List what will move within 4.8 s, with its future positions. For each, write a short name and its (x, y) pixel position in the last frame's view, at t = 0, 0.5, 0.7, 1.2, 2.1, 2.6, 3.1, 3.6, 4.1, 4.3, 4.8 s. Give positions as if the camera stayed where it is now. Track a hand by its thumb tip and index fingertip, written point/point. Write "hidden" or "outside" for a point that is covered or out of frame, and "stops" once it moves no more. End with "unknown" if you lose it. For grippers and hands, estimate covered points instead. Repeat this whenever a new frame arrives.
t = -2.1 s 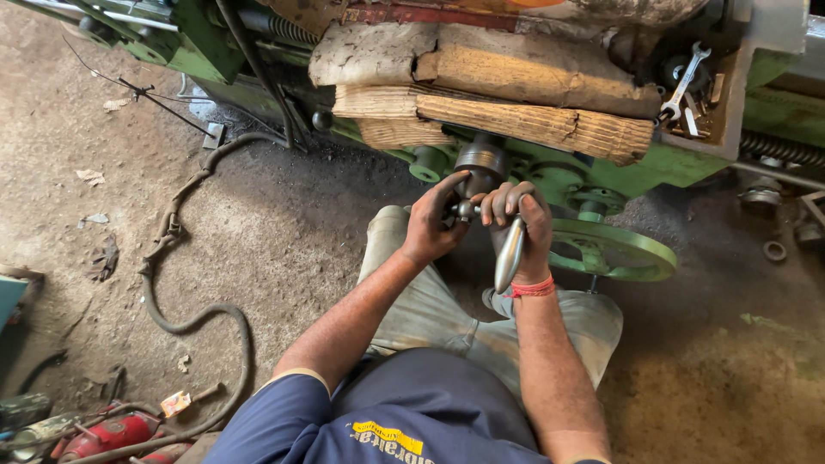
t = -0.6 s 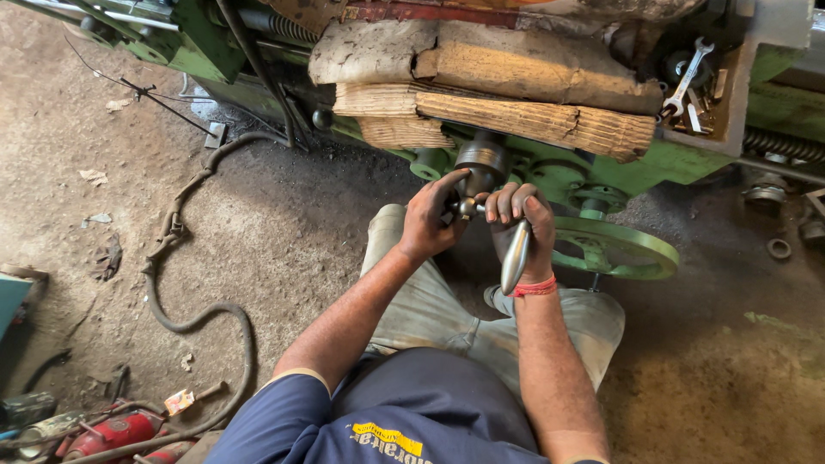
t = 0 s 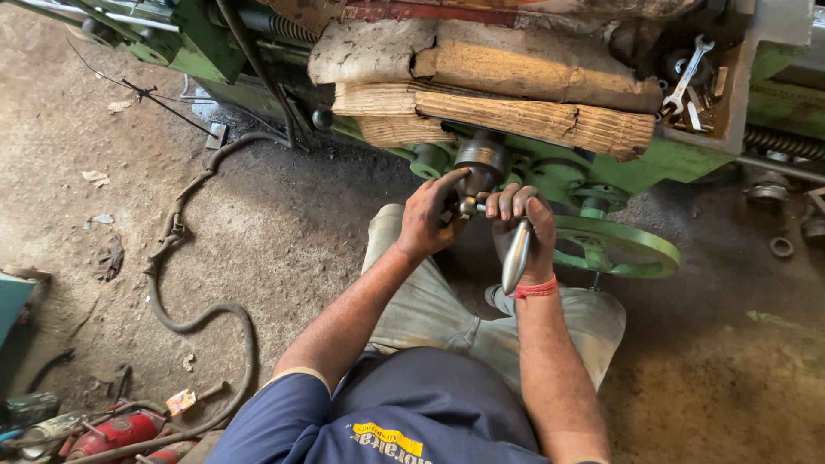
steel ball-crank handle: (481, 208) (474, 204) (473, 204) (475, 205) (474, 208) (459, 209) (455, 208) (455, 207) (439, 201) (420, 198) (340, 172)
left hand: (461, 213)/(463, 168) (454, 210)/(456, 166) (454, 210)/(456, 167) (453, 209)/(456, 166) (451, 211)/(455, 169) (436, 212)/(441, 171) (431, 213)/(435, 171) (432, 209)/(437, 171) (413, 204)/(419, 165) (395, 201)/(400, 162) (321, 175)/(320, 138)
right hand: (536, 199)/(519, 216) (528, 198)/(512, 213) (528, 197)/(513, 214) (531, 200)/(516, 216) (526, 201)/(513, 220) (517, 200)/(503, 221) (511, 201)/(499, 223) (511, 200)/(501, 223) (496, 197)/(481, 218) (469, 191)/(455, 210) (382, 162)/(377, 185)

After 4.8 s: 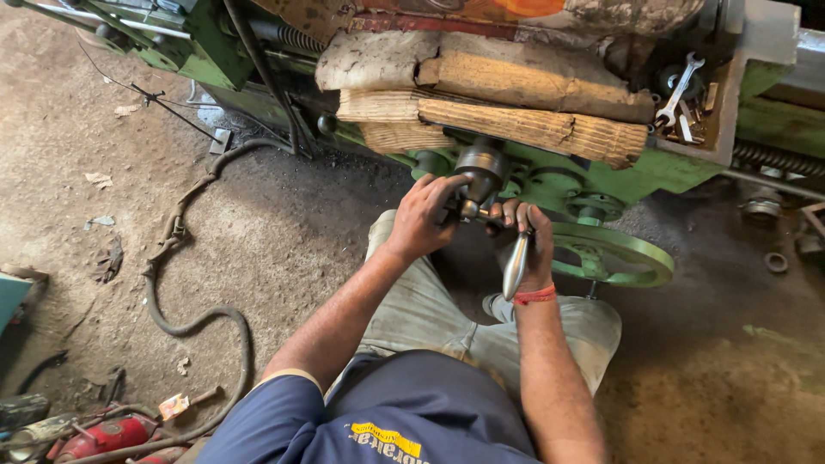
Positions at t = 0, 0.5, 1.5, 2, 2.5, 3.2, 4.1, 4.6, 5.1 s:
steel ball-crank handle: (482, 214) (368, 164) (485, 30) (467, 47) (456, 78) (446, 87) (428, 106) (449, 100) (440, 99)
left hand: (452, 214)/(467, 177) (336, 163)/(341, 143) outside outside/(427, 4) (398, 23)/(419, 46) (389, 31)/(414, 61) (367, 44)/(395, 82) (391, 40)/(419, 70) (387, 42)/(415, 71)
right hand: (536, 205)/(524, 230) (387, 165)/(395, 170) (480, 55)/(498, 60) (469, 71)/(491, 69) (451, 100)/(477, 94) (445, 103)/(464, 102) (434, 122)/(450, 122) (449, 121)/(461, 113) (436, 118)/(451, 117)

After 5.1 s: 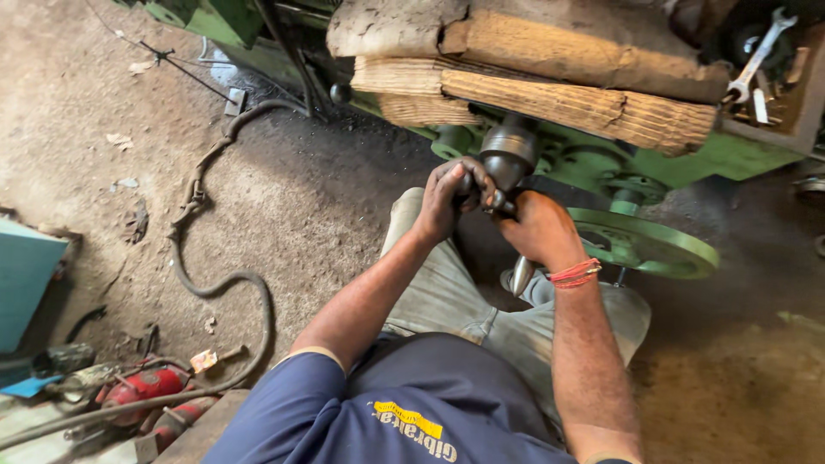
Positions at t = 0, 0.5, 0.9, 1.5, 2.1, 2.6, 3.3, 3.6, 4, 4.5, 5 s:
left hand: (455, 164)/(480, 183) (457, 166)/(480, 183) (459, 168)/(479, 186) (460, 166)/(480, 183) (462, 167)/(483, 183) (463, 171)/(484, 184) (467, 171)/(487, 184) (468, 172)/(488, 184) (470, 173)/(490, 183) (473, 181)/(492, 185) (473, 183)/(492, 185)
right hand: (496, 216)/(512, 210) (497, 217)/(509, 214) (497, 216)/(508, 214) (498, 214)/(511, 217) (498, 213)/(510, 215) (497, 215)/(505, 215) (498, 216)/(498, 210) (494, 217)/(497, 210) (491, 213)/(491, 208) stops

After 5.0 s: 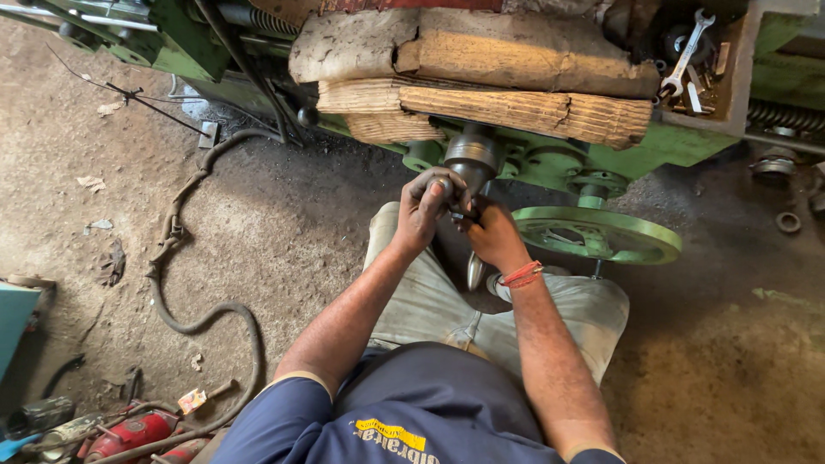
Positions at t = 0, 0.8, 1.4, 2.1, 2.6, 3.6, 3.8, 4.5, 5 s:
left hand: (439, 184)/(460, 186) (444, 184)/(461, 184) (448, 187)/(461, 182) (454, 189)/(466, 184) (458, 189)/(467, 183) (454, 200)/(475, 194) (477, 219)/(482, 203) (483, 218)/(468, 174) (477, 216)/(471, 185)
right hand: (461, 219)/(460, 210) (458, 216)/(454, 206) (457, 215)/(455, 211) (455, 217)/(453, 212) (455, 217)/(455, 208) (472, 204)/(495, 181) (442, 201)/(480, 188) (426, 177)/(446, 184) (424, 178)/(444, 188)

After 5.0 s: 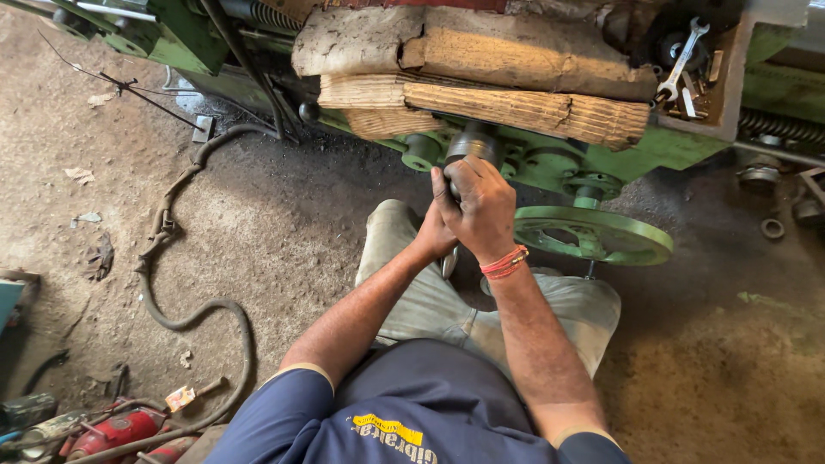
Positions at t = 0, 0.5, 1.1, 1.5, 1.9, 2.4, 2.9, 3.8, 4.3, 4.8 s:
left hand: (479, 211)/(474, 180) (476, 215)/(473, 188) (466, 214)/(459, 190) (461, 212)/(457, 188) (459, 212)/(461, 207) (457, 217)/(458, 210) stops
right hand: (432, 171)/(451, 181) (431, 176)/(450, 181) (421, 186)/(441, 184) (421, 186)/(441, 185) (422, 186)/(441, 185) (425, 187)/(444, 184) (431, 188)/(450, 187) (438, 189)/(455, 187) stops

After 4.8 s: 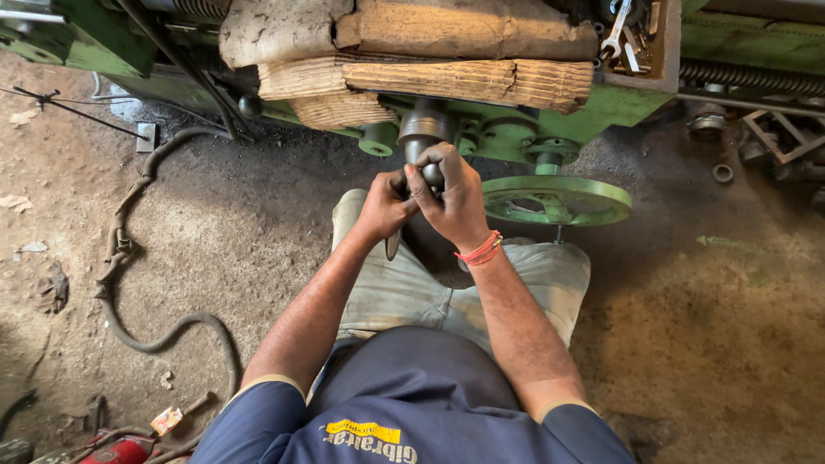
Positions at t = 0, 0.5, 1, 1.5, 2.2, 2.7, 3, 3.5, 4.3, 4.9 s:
steel ball-crank handle: (412, 192) (415, 191) (414, 186) (419, 186) (421, 178) (422, 177) (419, 181) stops
left hand: (428, 193)/(425, 191) (429, 192)/(428, 187) (422, 194)/(418, 190) (429, 193)/(415, 193) (428, 199)/(417, 183) (435, 189)/(415, 186) (431, 193)/(414, 188) (428, 194)/(413, 190) (407, 189)/(408, 177) (365, 167)/(374, 179)
right hand: (407, 169)/(427, 161) (412, 170)/(431, 161) (422, 177)/(434, 156) (439, 187)/(442, 166) (429, 153)/(448, 163) (431, 151)/(450, 164) (429, 156)/(450, 169) (433, 160)/(451, 171) stops

